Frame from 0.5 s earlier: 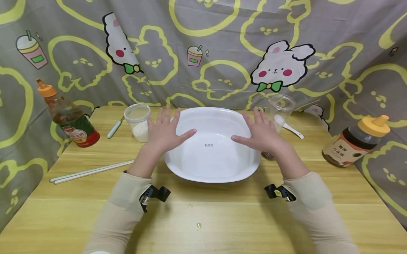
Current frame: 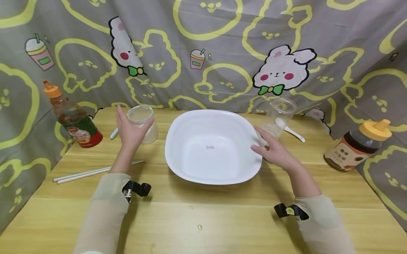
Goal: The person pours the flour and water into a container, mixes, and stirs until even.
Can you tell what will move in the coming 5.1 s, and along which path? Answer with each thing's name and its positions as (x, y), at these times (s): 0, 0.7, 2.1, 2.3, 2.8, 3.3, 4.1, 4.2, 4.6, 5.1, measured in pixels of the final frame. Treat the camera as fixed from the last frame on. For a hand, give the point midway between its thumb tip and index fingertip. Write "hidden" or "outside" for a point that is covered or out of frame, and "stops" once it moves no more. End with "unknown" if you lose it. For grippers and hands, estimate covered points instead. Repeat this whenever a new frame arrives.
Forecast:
clear jar of flour: (143, 123) (143, 125) (167, 113) (170, 114) (176, 113) (181, 111) (187, 116) stops
left hand: (135, 111) (137, 120) (167, 112) (168, 112) (175, 113) (181, 111) (189, 116) stops

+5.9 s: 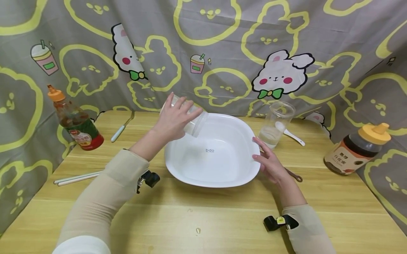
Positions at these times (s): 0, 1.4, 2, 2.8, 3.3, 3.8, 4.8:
left hand: (192, 118) (198, 117) (198, 118) (198, 118) (196, 117) (197, 119) (201, 121)

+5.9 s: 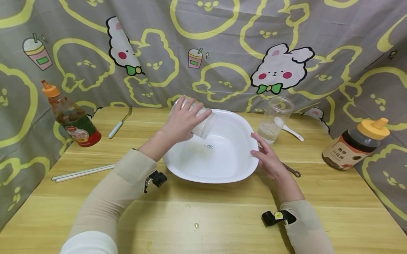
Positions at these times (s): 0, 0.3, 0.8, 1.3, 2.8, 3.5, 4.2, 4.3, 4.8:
clear jar of flour: (195, 120) (199, 117) (197, 118) (194, 121) (165, 96) (144, 112) (149, 121) stops
left hand: (201, 121) (201, 119) (201, 119) (201, 122) (164, 89) (141, 107) (146, 116) (146, 117) (141, 116)

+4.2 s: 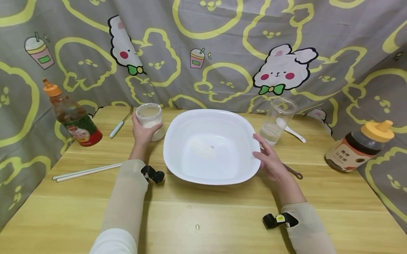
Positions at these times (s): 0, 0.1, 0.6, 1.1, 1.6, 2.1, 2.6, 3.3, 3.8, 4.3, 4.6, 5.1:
tall clear plastic cup: (277, 121) (277, 121) (277, 121) (277, 121) (277, 121) (277, 121) (277, 121) (277, 121) (278, 120) (264, 123) (257, 121) (248, 121)
left hand: (148, 116) (148, 117) (142, 116) (168, 125) (170, 137) stops
right hand: (255, 143) (255, 143) (255, 143) (255, 143) (255, 143) (264, 138) (285, 127) (277, 122) (278, 120) (267, 124) (262, 123) (254, 125)

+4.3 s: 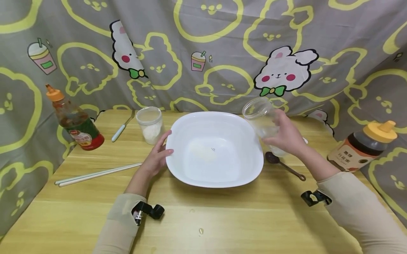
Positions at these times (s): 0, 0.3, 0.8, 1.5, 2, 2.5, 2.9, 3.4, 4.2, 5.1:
tall clear plastic cup: (266, 125) (259, 123) (251, 123) (244, 129) (244, 130) (243, 130) (242, 129) stops
right hand: (269, 125) (264, 125) (256, 127) (250, 131) (250, 131) (250, 130) (249, 130) stops

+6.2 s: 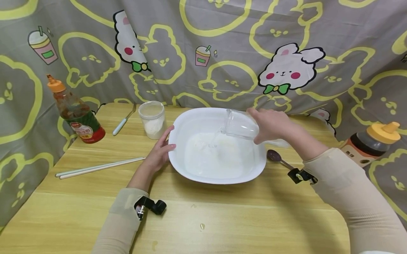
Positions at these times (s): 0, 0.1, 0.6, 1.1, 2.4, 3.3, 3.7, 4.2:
tall clear plastic cup: (246, 126) (246, 125) (247, 124) (249, 121) (290, 116) (283, 122) stops
right hand: (252, 127) (252, 126) (253, 125) (256, 123) (292, 114) (284, 123) (299, 141) (308, 161)

